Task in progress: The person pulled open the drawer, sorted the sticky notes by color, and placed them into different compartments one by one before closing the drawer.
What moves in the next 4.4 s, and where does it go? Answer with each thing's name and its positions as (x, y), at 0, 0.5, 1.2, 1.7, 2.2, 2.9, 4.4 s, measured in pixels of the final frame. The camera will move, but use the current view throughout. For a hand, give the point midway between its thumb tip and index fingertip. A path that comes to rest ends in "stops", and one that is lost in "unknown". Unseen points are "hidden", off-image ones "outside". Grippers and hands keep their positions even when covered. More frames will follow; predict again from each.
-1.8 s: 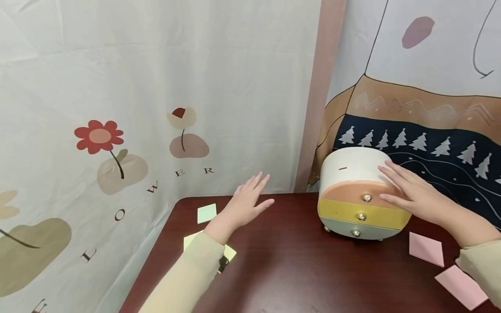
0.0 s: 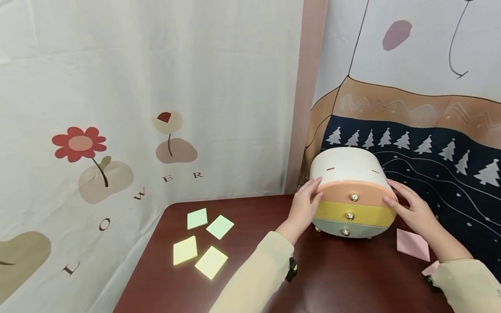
white three-drawer organizer: (352, 191) (351, 191) (346, 193) (338, 194) (324, 195) (308, 196) (288, 196)
orange drawer with gold knob: (354, 194) (354, 194) (348, 197) (340, 198) (326, 199) (310, 199) (289, 199)
left hand: (317, 185) (316, 186) (310, 189) (302, 191) (288, 192) (273, 194) (252, 196)
right hand: (381, 189) (381, 189) (372, 192) (364, 192) (349, 193) (332, 192) (310, 191)

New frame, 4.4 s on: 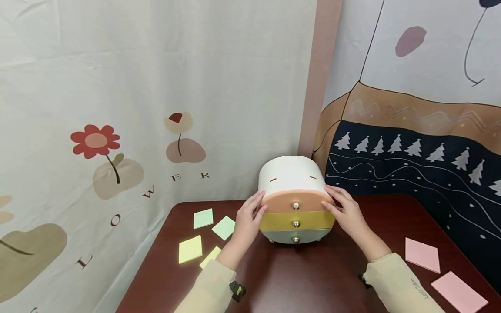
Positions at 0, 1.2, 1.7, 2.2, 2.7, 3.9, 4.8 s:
left hand: (259, 198) (258, 197) (258, 197) (261, 203) (289, 211) (294, 209) (296, 221)
right hand: (317, 195) (307, 180) stops

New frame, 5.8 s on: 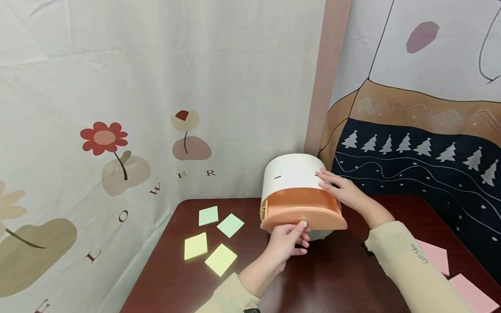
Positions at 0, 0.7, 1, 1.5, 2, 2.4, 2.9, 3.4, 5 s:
yellow sticky note pad: (221, 260) (221, 260) (221, 260) (221, 260) (221, 260) (221, 260) (224, 258) (225, 259) (227, 246)
left hand: (303, 228) (305, 235) (305, 252) (278, 259) (244, 247) (229, 246) (220, 251) (218, 252) (222, 244)

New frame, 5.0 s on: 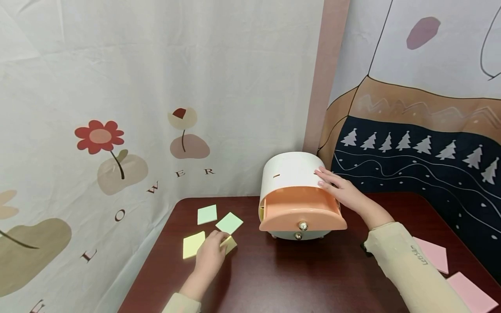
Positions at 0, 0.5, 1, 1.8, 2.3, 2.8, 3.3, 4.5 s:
yellow sticky note pad: (225, 246) (225, 235) (227, 227) (231, 217) (236, 214) (245, 209) (254, 207) (271, 201)
left hand: (220, 243) (221, 235) (221, 232) (223, 223) (227, 221) (236, 218) (245, 215) (261, 204)

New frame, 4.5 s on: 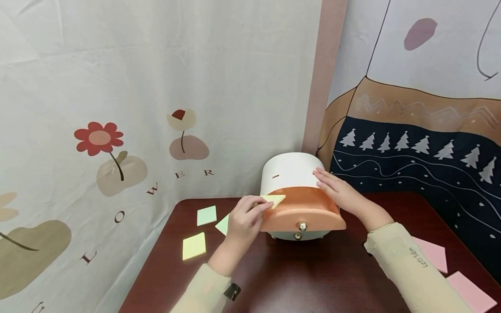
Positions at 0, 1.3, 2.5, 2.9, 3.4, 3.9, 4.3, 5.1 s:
yellow sticky note pad: (270, 202) (285, 200) (288, 200) (288, 203) stops
left hand: (260, 205) (275, 200) (278, 202) (278, 201) (274, 200) (259, 199) (246, 201) (229, 209)

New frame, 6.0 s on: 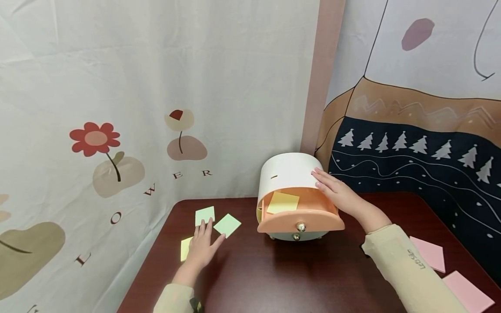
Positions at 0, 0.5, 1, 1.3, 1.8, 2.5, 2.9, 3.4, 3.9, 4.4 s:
yellow sticky note pad: (187, 248) (187, 248) (187, 248) (195, 244) (194, 243) (195, 245) (196, 244) (196, 243) (198, 241) (200, 240)
left hand: (210, 227) (198, 233) (190, 236) (184, 240) (182, 247) (186, 251) (185, 245) (182, 240) (180, 236) (184, 235)

